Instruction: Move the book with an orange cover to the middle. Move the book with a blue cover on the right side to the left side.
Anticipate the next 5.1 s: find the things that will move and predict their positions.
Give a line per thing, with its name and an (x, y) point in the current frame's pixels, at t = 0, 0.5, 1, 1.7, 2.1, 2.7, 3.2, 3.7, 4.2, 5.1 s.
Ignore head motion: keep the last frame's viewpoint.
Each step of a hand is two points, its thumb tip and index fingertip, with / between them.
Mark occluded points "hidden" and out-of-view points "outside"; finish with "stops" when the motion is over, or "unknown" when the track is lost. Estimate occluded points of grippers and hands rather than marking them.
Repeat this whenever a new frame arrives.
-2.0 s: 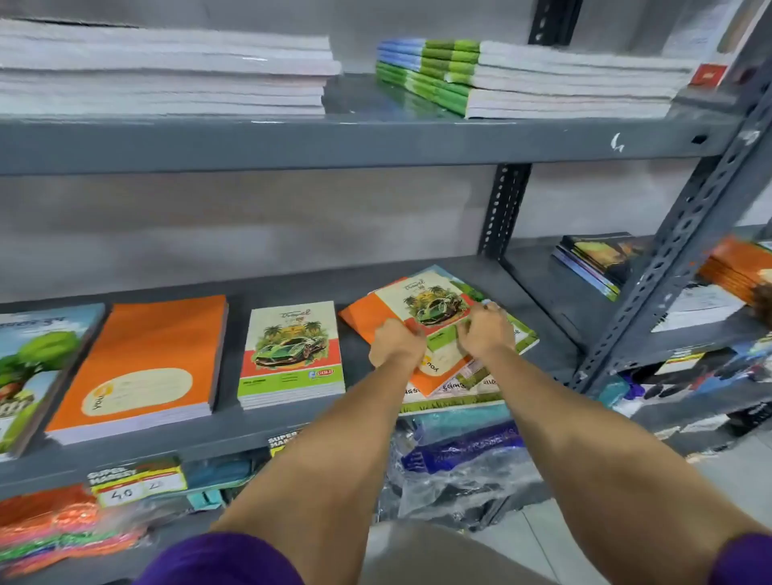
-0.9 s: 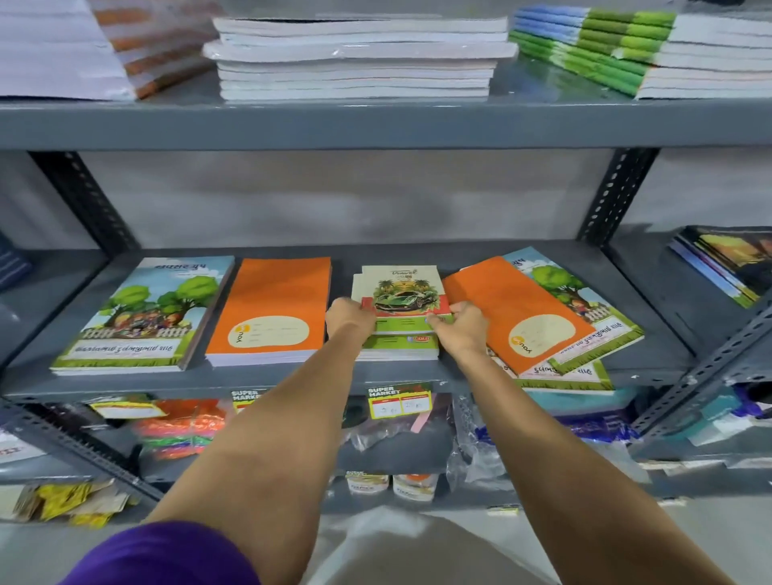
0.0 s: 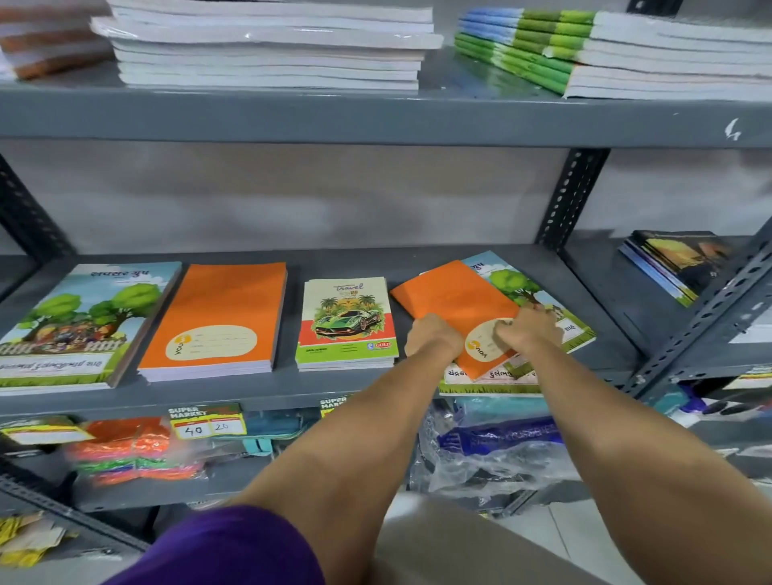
orange notebook: (464, 314) (459, 290) (248, 288) (211, 322) (217, 321) stops
blue notebook with cartoon trees: (531, 302) (531, 302) (531, 302) (531, 302) (531, 302) (505, 309) (503, 304) (398, 259) (158, 294) (102, 341)
left hand: (448, 336)/(439, 339) (424, 289)/(419, 286) (214, 294)/(213, 292) (205, 324)/(199, 297) (337, 314)/(332, 294) (475, 331)/(468, 326) (480, 305)/(459, 296) (331, 271)/(328, 269) (26, 328)/(26, 319) (23, 357)/(14, 336)
right hand: (501, 323)/(525, 314) (498, 300)/(515, 321) (308, 300)/(329, 302) (275, 305)/(299, 318) (412, 314)/(429, 310) (521, 331)/(553, 305) (514, 295)/(553, 325) (417, 264)/(431, 279) (160, 305)/(178, 298) (125, 335)/(145, 326)

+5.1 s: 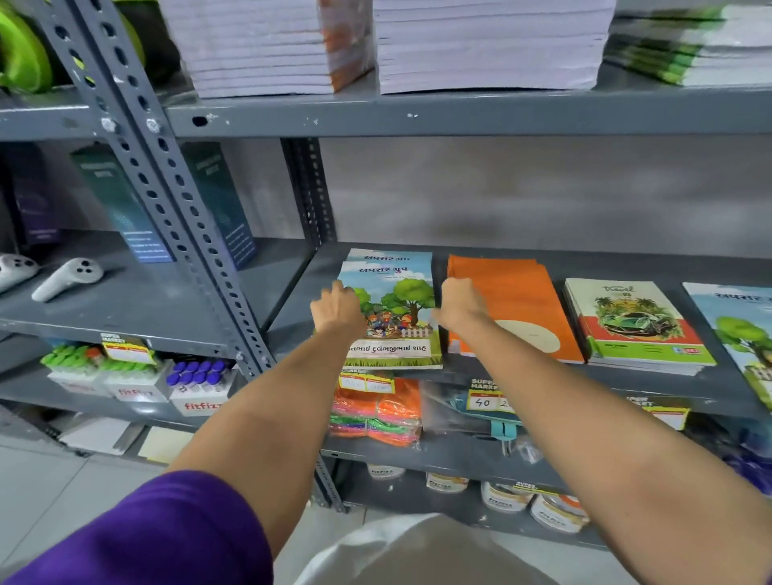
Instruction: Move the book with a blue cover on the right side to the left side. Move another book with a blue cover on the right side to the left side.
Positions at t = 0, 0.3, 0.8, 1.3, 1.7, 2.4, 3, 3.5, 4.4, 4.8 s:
blue notebook with cartoon trees: (742, 332) (742, 332) (742, 332) (763, 355) (765, 342) (559, 279) (400, 299) (385, 320) (379, 317) (378, 316)
left hand: (361, 318)/(350, 300) (442, 301)/(436, 286) (690, 312)/(668, 301) (770, 370)/(746, 362) (767, 330)/(751, 324) (513, 274)/(506, 268) (345, 297)/(344, 300) (333, 310)/(318, 319) (365, 302)/(354, 297) (344, 375)/(341, 293)
right hand: (442, 310)/(454, 304) (546, 303)/(556, 297) outside outside outside (623, 287)/(624, 294) (436, 304)/(448, 305) (418, 323)/(427, 321) (369, 327)/(418, 305) (384, 389)/(397, 307)

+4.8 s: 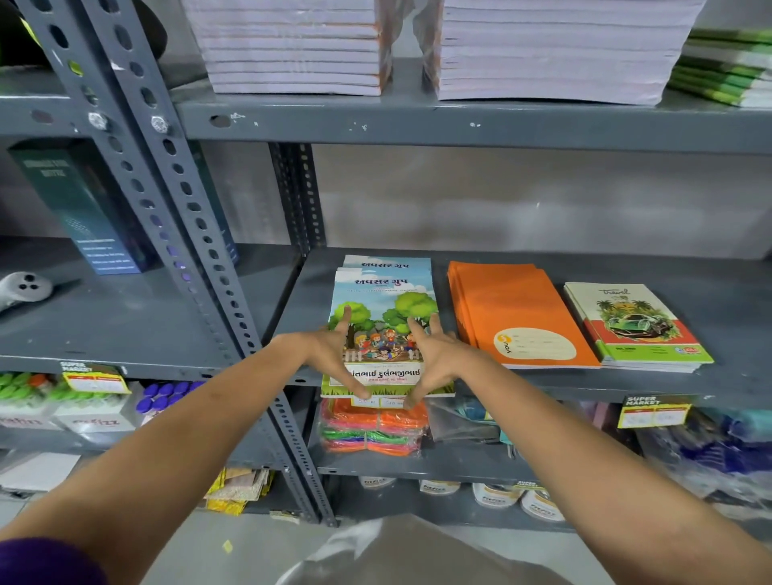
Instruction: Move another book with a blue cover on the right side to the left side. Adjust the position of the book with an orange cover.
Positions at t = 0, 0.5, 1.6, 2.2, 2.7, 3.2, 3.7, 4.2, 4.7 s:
blue notebook with cartoon trees: (386, 328) (384, 308) (383, 301) stops
left hand: (365, 396)/(349, 305) (343, 375)/(336, 323) (350, 375)/(335, 339) (346, 369)/(331, 341) (333, 318)/(333, 325) (331, 319)/(331, 325) (432, 295)/(425, 290) (478, 302)/(469, 317) (518, 368)/(476, 291)
right hand: (406, 407)/(409, 318) (397, 373)/(406, 314) (401, 369)/(411, 304) (399, 373)/(418, 293) (429, 316)/(434, 325) (428, 324)/(431, 328) (542, 304)/(544, 295) (543, 304)/(559, 312) (546, 365)/(545, 299)

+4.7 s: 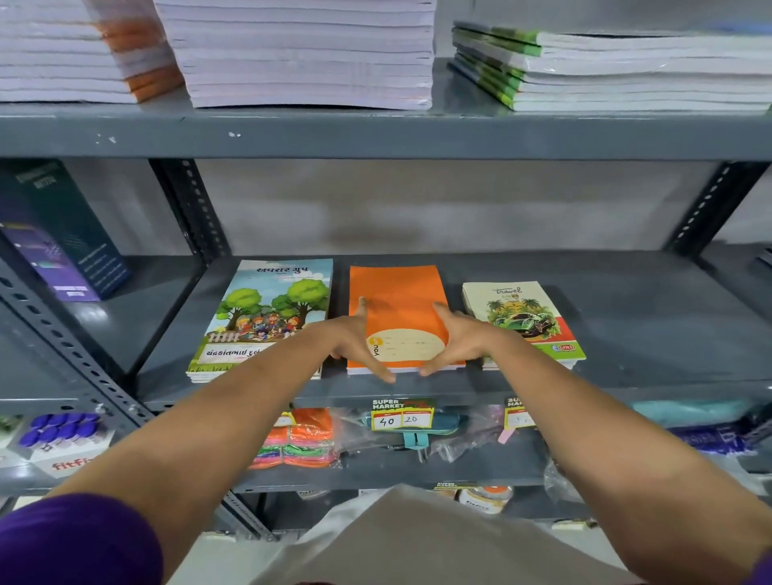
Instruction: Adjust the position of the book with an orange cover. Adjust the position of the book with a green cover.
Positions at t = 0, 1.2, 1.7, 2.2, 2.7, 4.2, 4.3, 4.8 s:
left hand: (392, 377)/(363, 298) (390, 371)/(364, 303) (353, 320)/(352, 314) (367, 320)/(354, 303) (478, 321)/(470, 316) (502, 372)/(483, 343) stops
right hand: (419, 372)/(433, 303) (421, 378)/(430, 297) (446, 296)/(445, 304) (469, 288)/(469, 300) (553, 318)/(568, 326) (548, 380)/(557, 354) stops

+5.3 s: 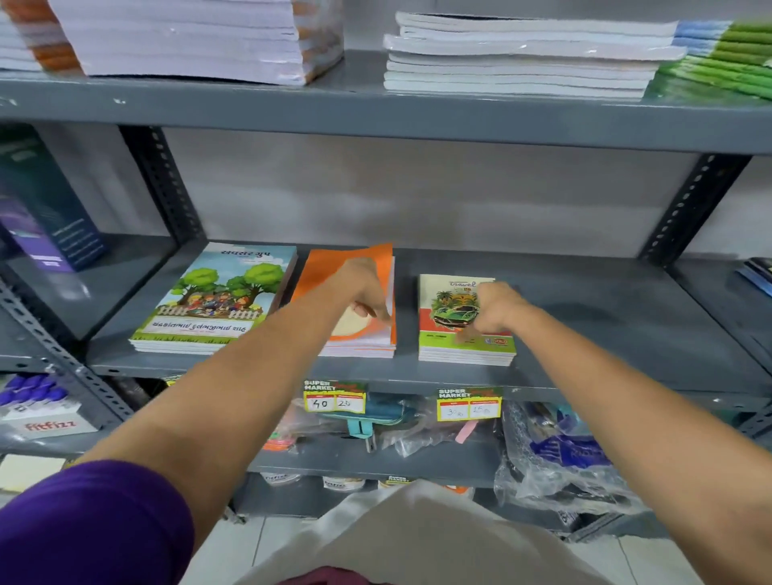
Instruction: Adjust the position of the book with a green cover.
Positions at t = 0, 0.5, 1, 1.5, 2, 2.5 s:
left hand: (393, 319)/(384, 308) (320, 345)/(299, 307) (308, 354)/(293, 315) (305, 355)/(294, 317) (301, 360)/(290, 324) (302, 362)/(285, 329)
right hand: (446, 345)/(469, 317) (362, 363)/(394, 327) (366, 362)/(392, 329) (367, 365)/(388, 341) (366, 366)/(387, 341) (369, 366)/(392, 348)

